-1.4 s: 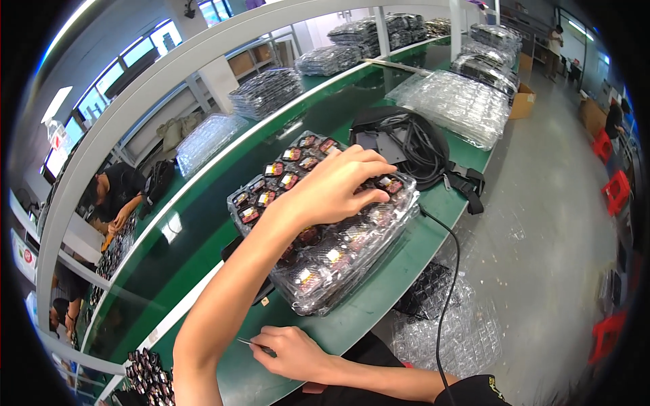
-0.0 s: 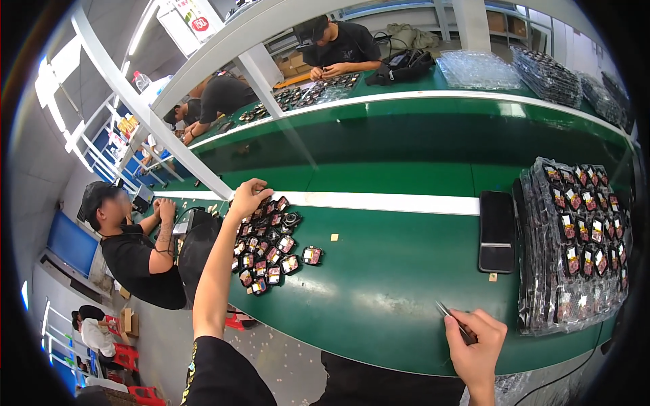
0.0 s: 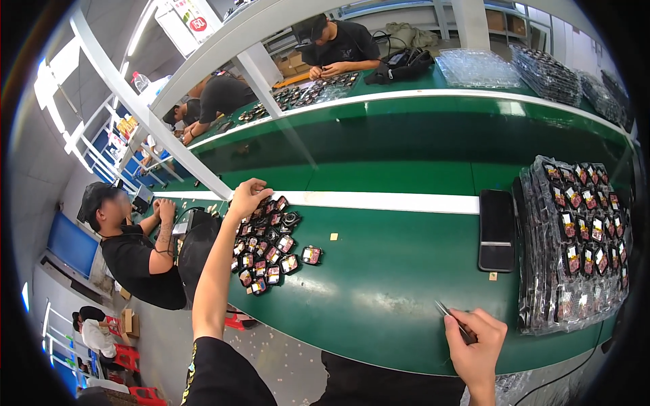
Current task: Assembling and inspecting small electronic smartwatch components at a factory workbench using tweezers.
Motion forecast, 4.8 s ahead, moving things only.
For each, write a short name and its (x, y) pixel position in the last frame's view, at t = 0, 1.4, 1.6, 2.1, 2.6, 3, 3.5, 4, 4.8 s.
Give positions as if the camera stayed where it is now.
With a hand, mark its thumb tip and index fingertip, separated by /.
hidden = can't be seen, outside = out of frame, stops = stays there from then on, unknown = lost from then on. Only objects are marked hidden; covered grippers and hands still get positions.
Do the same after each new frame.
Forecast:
metal tweezers: (456, 323) (455, 324) (450, 333) (433, 325) (434, 323) (430, 320) (430, 326) (428, 328) (441, 315)
open smartwatch module: (260, 193) (412, 304) (412, 319) (410, 323) (409, 321) (409, 320) (404, 325) (404, 328) (410, 326)
left hand: (271, 190)/(264, 186) (396, 321)/(414, 289) (397, 333)/(417, 301) (394, 344)/(412, 308) (395, 341)/(411, 304) (395, 340)/(409, 304) (387, 344)/(404, 310) (392, 346)/(407, 317) (404, 343)/(427, 312)
right hand: (451, 319)/(454, 312) (449, 319)/(454, 309) (444, 329)/(447, 319) (436, 333)/(440, 322) (438, 331)/(442, 320) (436, 330)/(439, 319) (436, 334)/(437, 323) (434, 336)/(436, 325) (439, 319)/(444, 309)

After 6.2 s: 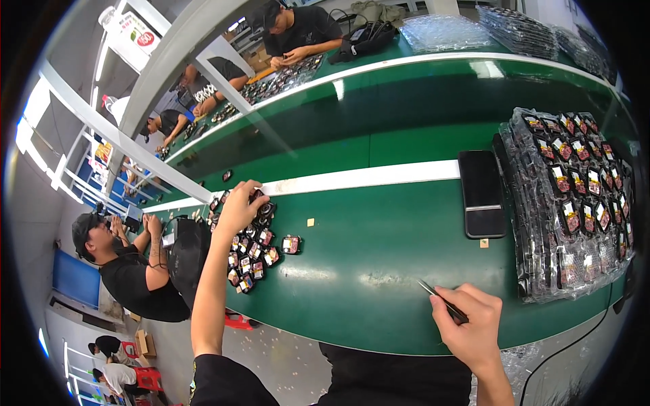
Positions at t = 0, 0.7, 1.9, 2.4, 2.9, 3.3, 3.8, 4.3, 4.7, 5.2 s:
metal tweezers: (444, 301) (452, 298) (428, 298) (425, 299) (424, 304) (423, 304) (423, 306) stops
open smartwatch module: (255, 196) (405, 276) (403, 299) (400, 301) (397, 303) (397, 305) stops
left hand: (266, 199)/(259, 187) (392, 302)/(412, 248) (391, 323)/(402, 282) (386, 323)/(399, 284) (384, 326)/(399, 289) (384, 326)/(401, 291) (385, 327)/(401, 292) (385, 329)/(400, 294) stops
right hand: (434, 300)/(437, 291) (445, 296)/(448, 283) (436, 306)/(436, 294) (433, 308)/(433, 295) (433, 312)/(432, 299) (432, 312)/(430, 299) (433, 313)/(430, 301) (433, 312)/(431, 301) (431, 313)/(429, 302) (427, 316)/(426, 306)

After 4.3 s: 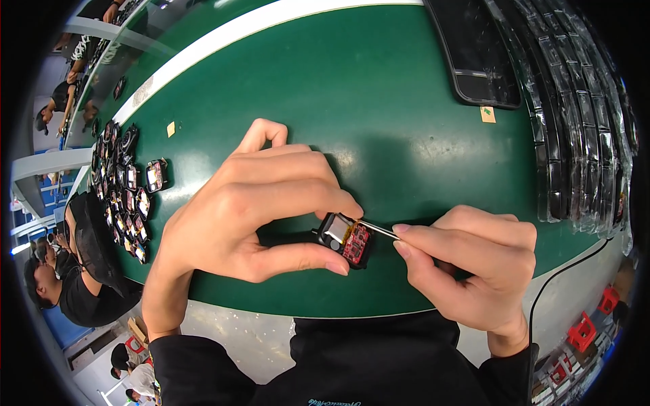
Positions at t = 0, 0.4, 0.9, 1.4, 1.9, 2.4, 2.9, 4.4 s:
metal tweezers: (393, 235) (391, 234) (385, 237) (435, 221) (428, 201) (446, 216) (432, 219) (425, 240)
open smartwatch module: (344, 239) (344, 241) (337, 239) (332, 238) hidden (632, 190) stops
open smartwatch module: (119, 88) (119, 88) (119, 88) (119, 88) (119, 88) (119, 88) (139, 60) (353, 226)
left hand: (335, 285)/(345, 217) (335, 287)/(343, 217) (330, 283)/(336, 218) (324, 263)/(332, 216) unknown
right hand: (412, 243)/(409, 229) (408, 245)/(405, 232) (403, 250)/(401, 239) (423, 220)/(431, 199) (421, 204)/(420, 184) (431, 215)/(435, 199) (416, 217)/(418, 200) (419, 238)/(418, 224)

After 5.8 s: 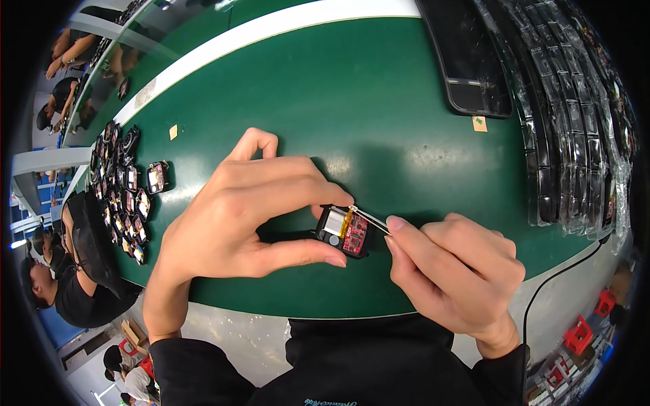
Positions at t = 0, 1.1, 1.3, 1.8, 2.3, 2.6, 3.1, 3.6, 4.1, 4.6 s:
metal tweezers: (384, 227) (376, 235) (409, 227) (445, 240) (443, 232) (424, 233) (449, 227) (434, 246) (398, 234) (390, 230)
open smartwatch module: (343, 230) (334, 240) (342, 232) (611, 215) (625, 188) stops
open smartwatch module: (158, 177) (158, 177) (158, 177) (158, 177) (158, 177) (158, 177) (343, 219) (360, 237) (356, 237) (355, 234)
left hand: (327, 272)/(336, 202) (322, 279)/(336, 217) (326, 263)/(341, 208) (569, 255)/(612, 170) (569, 143)/(597, 111) (186, 182)/(173, 144) (331, 234)/(352, 181) (344, 274)/(361, 208) (340, 278)/(353, 206) (340, 274)/(343, 206)
right hand: (402, 238)/(401, 223) (394, 246)/(392, 232) (414, 241)/(419, 229) (417, 225)/(422, 209) (424, 227)/(429, 213) (410, 227)/(414, 212) (430, 222)/(436, 202) (425, 240)/(426, 224) (410, 243)/(410, 232) (406, 240)/(407, 228)

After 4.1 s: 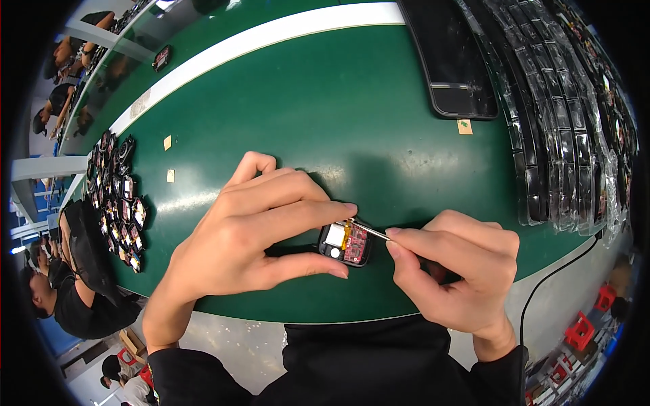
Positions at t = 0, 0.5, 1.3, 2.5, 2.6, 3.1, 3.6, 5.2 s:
metal tweezers: (387, 238) (379, 234) (382, 242) (373, 245) (372, 244) (369, 247) (404, 228) (423, 246)
open smartwatch module: (345, 242) (343, 238) (335, 248) (331, 250) (329, 250) (328, 249) (327, 239) (589, 195)
open smartwatch module: (162, 58) (162, 58) (162, 58) (162, 58) (162, 58) (162, 58) (162, 58) (342, 168)
left hand: (331, 282)/(342, 212) (332, 278)/(333, 211) (321, 290)/(329, 221) (323, 293)/(328, 230) (323, 292)/(326, 229) (321, 287)/(324, 228) (323, 259)/(334, 213) (308, 184)/(341, 115)
right hand: (399, 246)/(397, 235) (395, 244)/(394, 231) (398, 249)/(393, 236) (391, 253)/(389, 239) (392, 254)/(390, 239) (387, 258)/(388, 250) (404, 233)/(409, 218) (404, 237)/(411, 217)

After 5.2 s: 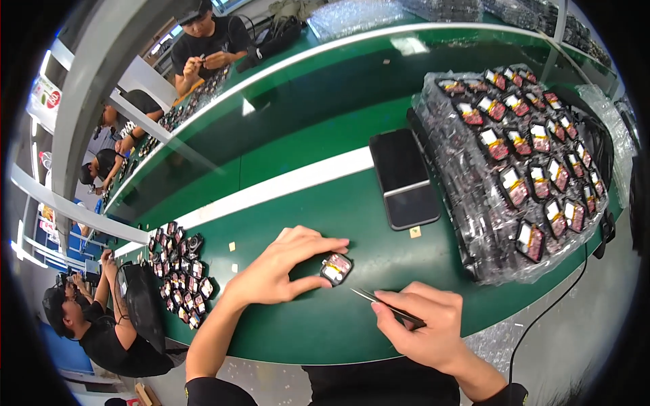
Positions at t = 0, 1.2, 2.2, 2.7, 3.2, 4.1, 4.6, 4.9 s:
metal tweezers: (390, 309) (370, 299) (368, 301) stops
open smartwatch module: (336, 268) (344, 297) (337, 301) stops
left hand: (324, 278)/(339, 235) (336, 326)/(343, 284) (330, 329)/(334, 290) stops

